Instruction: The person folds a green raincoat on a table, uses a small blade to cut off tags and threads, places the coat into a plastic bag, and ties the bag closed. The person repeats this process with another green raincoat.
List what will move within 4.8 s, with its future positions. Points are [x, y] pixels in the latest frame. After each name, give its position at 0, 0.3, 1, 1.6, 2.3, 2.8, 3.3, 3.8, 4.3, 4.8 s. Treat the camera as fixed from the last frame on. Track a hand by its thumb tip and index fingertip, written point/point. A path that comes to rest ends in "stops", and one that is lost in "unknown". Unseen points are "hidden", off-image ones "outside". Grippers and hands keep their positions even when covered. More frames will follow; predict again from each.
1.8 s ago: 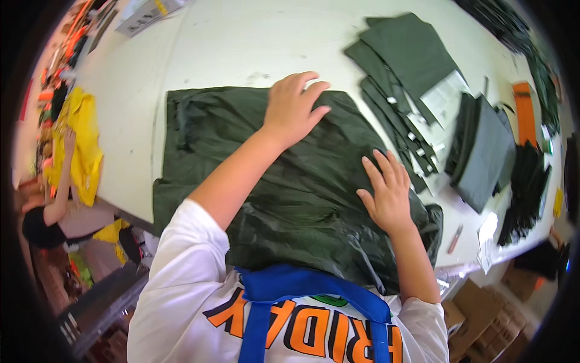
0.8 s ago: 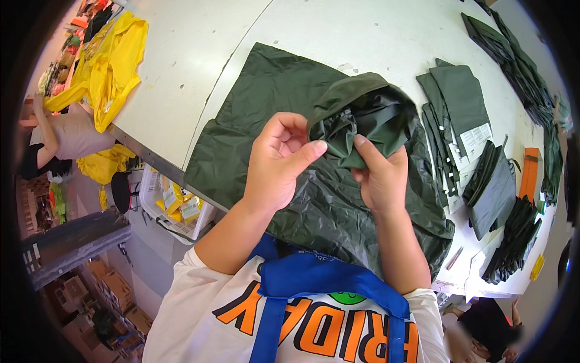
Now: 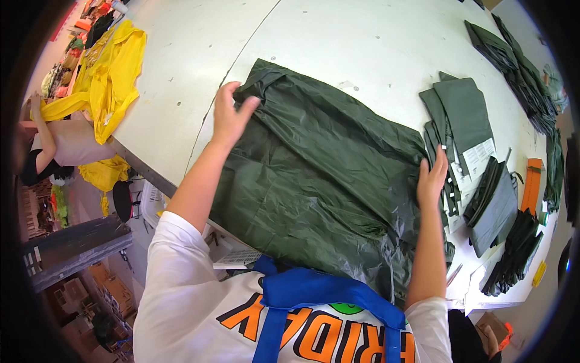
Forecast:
dark green raincoat jacket: [322, 177] [316, 172] [320, 166] [322, 175] [307, 232] [338, 234] [341, 227] [334, 225] [373, 232] [396, 243]
left hand: [255, 99]/[239, 84] [247, 85]/[240, 94] [273, 54]/[273, 54] [270, 64]/[271, 57] [234, 210]/[239, 182] [253, 198]/[256, 172] [272, 204]/[275, 179] [228, 176]/[226, 165] [390, 273]/[402, 240] [354, 246]/[372, 225]
right hand: [423, 161]/[439, 146] [411, 147]/[415, 149] [416, 145]/[420, 149] [426, 164]/[426, 151] [349, 287]/[352, 287] [446, 252]/[447, 242] [340, 243]/[358, 221] [315, 204]/[333, 187] [414, 239]/[410, 226] [483, 230]/[477, 225]

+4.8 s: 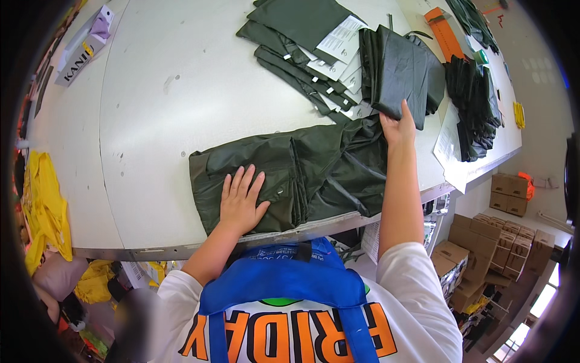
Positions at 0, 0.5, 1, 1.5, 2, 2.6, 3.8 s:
dark green raincoat jacket: [295, 177] [295, 177] [295, 177] [295, 177] [295, 177] [364, 169] [354, 157]
folded dark green rain trousers: [397, 74] [395, 65] [404, 64] [420, 37] [263, 186] [260, 186] [251, 177]
left hand: [266, 204]/[262, 175] [264, 206]/[260, 179] [266, 204]/[262, 176] [263, 166]/[223, 123] [303, 235]/[309, 231] [263, 220]/[253, 184] [303, 215]/[320, 187]
right hand: [405, 102]/[396, 103] [404, 85]/[397, 86] [441, 75]/[438, 74] [557, 171]/[550, 131] [325, 183]/[320, 165] [330, 172]/[348, 148] [395, 151]/[395, 138]

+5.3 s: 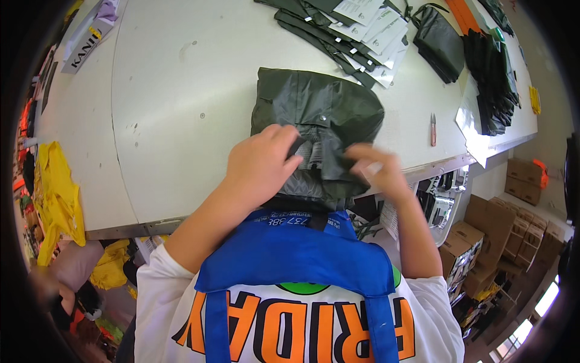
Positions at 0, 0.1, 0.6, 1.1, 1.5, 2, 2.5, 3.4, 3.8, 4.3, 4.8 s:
dark green raincoat jacket: [315, 132] [319, 132] [312, 125] [310, 121] [311, 120] [303, 124] [298, 125] [299, 124] [298, 124] stops
pink thread snips: [433, 131] [427, 129] [399, 108] [315, 138] [317, 133] [325, 110] [327, 123] [326, 117] [312, 134] [382, 90] [316, 125]
left hand: [296, 159]/[289, 147] [297, 162]/[299, 154] [290, 163]/[284, 163] [284, 145]/[274, 147] [289, 153]/[274, 157] [295, 176]/[292, 175] [299, 180]/[293, 179] stops
right hand: [358, 171]/[355, 150] [418, 123]/[428, 115] [402, 120]/[391, 120] [315, 156]/[317, 155] [322, 153]/[324, 148] [319, 127]/[327, 115] [336, 136]/[343, 131] [329, 129]/[332, 109] [320, 140]/[317, 129] [372, 98]/[368, 103] [332, 134]/[324, 112]

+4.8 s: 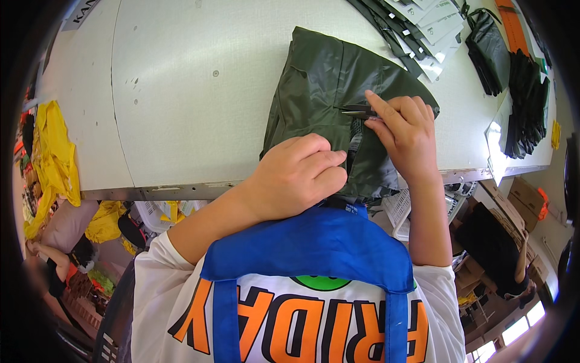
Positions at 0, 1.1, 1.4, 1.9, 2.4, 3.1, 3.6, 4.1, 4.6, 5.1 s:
dark green raincoat jacket: [340, 107] [345, 109] [350, 116] [353, 127] [349, 142] [334, 141] [338, 143] [336, 138] [322, 127] [323, 131]
pink thread snips: [361, 112] [366, 140] [438, 120] [418, 135] stops
left hand: [329, 177]/[324, 177] [313, 175]/[318, 172] [313, 171]/[316, 172] [283, 151]/[280, 137] [309, 206]/[318, 204] [303, 172]/[310, 146] [288, 182]/[297, 172] [288, 193]/[312, 179] [299, 140]/[308, 122] [275, 117]/[268, 101]
right hand: [372, 123]/[370, 96] [377, 148]/[378, 133] [435, 119]/[446, 115] [407, 168]/[413, 162] [391, 189]/[403, 154] [327, 227]/[319, 211] [360, 193]/[381, 171] [336, 207]/[334, 185] [353, 123]/[385, 114] [358, 137]/[367, 128]

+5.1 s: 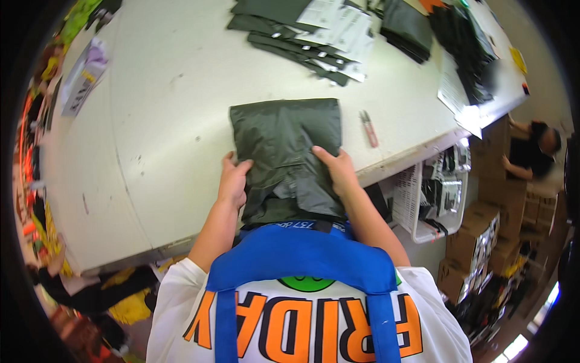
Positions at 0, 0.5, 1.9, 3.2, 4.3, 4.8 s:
dark green raincoat jacket: [288, 159] [288, 144] [322, 166] [343, 140] [324, 195] [338, 200]
green and clear plastic packaging bag: [290, 9] [290, 9] [290, 9] [261, 129] [274, 120] [262, 113]
left hand: [248, 160]/[242, 151] [294, 170]/[295, 167] [294, 56]/[300, 45] [260, 184]/[229, 167] [274, 160]/[280, 143] [314, 198]/[324, 179]
right hand: [314, 150]/[325, 143] [307, 126]/[301, 105] [349, 189]/[336, 153] [343, 148]/[354, 120] [356, 206]/[337, 168] [322, 167]/[339, 123]

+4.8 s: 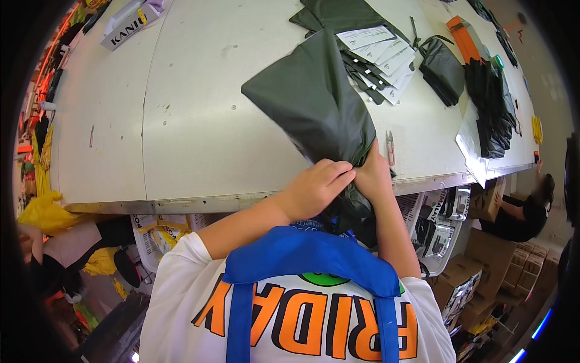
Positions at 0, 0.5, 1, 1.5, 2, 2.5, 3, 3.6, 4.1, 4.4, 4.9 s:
dark green raincoat jacket: [352, 201] [350, 177] [354, 168] [355, 161] [340, 166] [314, 170] [329, 177] [335, 179] [329, 179] [318, 180] [317, 186]
green and clear plastic packaging bag: [313, 100] [362, 84] [364, 97] [365, 92] [338, 103] [305, 109] [298, 113] [301, 117] [299, 121] [302, 116] [309, 115]
left hand: [336, 189]/[351, 173] [302, 138]/[313, 111] [311, 138]/[324, 109] [314, 162]/[314, 151] [303, 156]/[322, 154] [289, 158]/[281, 146] [305, 184]/[318, 164] [322, 185]/[327, 180] [321, 197]/[324, 193] [298, 165]/[285, 143] [302, 163]/[297, 140]
right hand: [347, 167]/[371, 133] [357, 138]/[370, 116] [369, 128]/[368, 117] [375, 124]/[369, 113] [351, 127]/[354, 118] [331, 153]/[331, 149] [326, 149]/[327, 141] [337, 156]/[337, 154] [319, 153]/[312, 138] [312, 140]/[306, 122] [313, 137]/[318, 117]

